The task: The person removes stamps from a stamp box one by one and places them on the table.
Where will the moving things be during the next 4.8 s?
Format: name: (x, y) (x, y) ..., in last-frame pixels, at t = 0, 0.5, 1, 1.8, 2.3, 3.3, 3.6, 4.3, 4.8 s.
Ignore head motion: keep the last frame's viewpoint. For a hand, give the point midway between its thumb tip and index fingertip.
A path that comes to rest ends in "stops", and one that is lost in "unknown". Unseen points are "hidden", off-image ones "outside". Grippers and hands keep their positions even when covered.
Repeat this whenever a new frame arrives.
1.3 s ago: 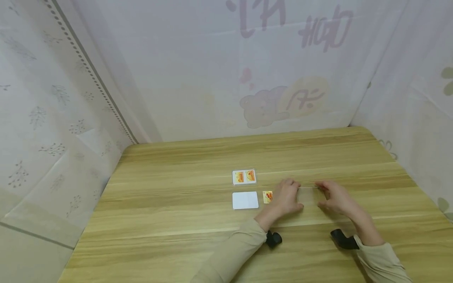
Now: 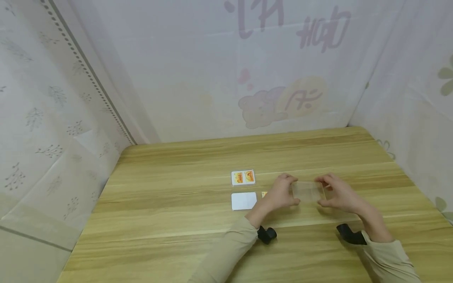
clear plastic box lid: (308, 192) (298, 189) (287, 188) (268, 190) (257, 192) (244, 199) stops
left hand: (294, 191) (286, 189) (274, 188) (254, 191) (242, 193) (229, 201) stops
right hand: (312, 193) (304, 192) (292, 191) (274, 192) (261, 194) (246, 201) (245, 202) stops

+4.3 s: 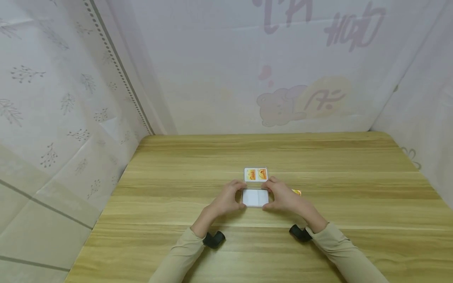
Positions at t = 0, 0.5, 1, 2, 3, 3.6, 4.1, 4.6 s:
left hand: (241, 198) (240, 198) (242, 199) (242, 196) (241, 173) (243, 173) stops
right hand: (257, 201) (256, 201) (257, 202) (257, 198) (258, 174) (256, 172) stops

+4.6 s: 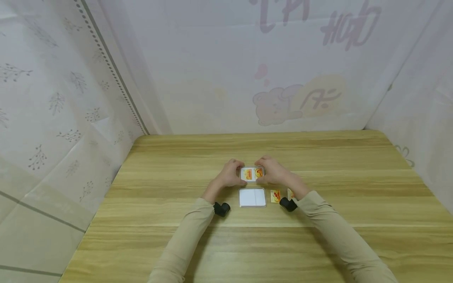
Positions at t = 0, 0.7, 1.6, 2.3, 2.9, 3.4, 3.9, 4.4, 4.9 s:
clear plastic box lid: (253, 174) (252, 174) (253, 174) (253, 174) (254, 172) (256, 171) (260, 168) (263, 165) (267, 164)
right hand: (250, 174) (252, 176) (255, 176) (255, 175) (258, 175) (260, 173) (263, 169) (266, 166) (270, 165)

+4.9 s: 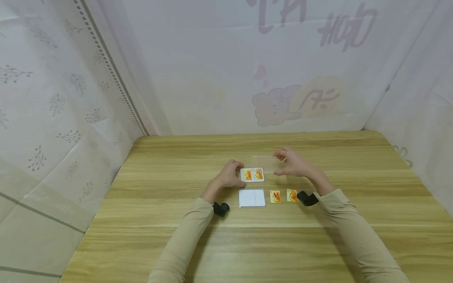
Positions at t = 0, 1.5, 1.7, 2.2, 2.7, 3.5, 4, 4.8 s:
clear plastic box lid: (266, 164) (277, 163) (279, 163) (285, 162) (289, 162) (300, 163) (305, 164) (313, 165)
right hand: (269, 165) (281, 164) (284, 164) (289, 163) (294, 163) (305, 164) (310, 165) (318, 166)

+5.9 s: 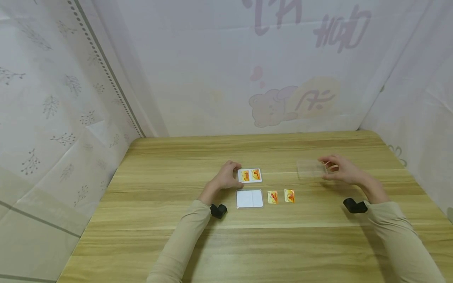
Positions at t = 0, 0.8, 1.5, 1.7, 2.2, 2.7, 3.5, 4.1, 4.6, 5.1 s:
right hand: (316, 169) (316, 172) (314, 174) (314, 175) (313, 176) (313, 174) (302, 168) (294, 167) (285, 167) (277, 167)

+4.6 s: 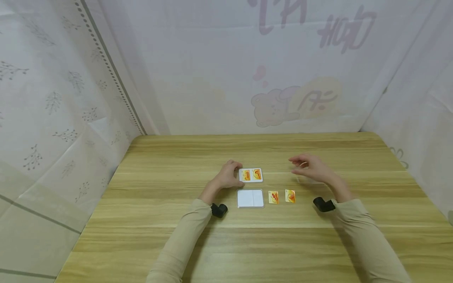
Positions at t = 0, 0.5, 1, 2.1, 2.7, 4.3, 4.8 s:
right hand: (286, 167) (278, 167) (271, 167) (254, 170) stops

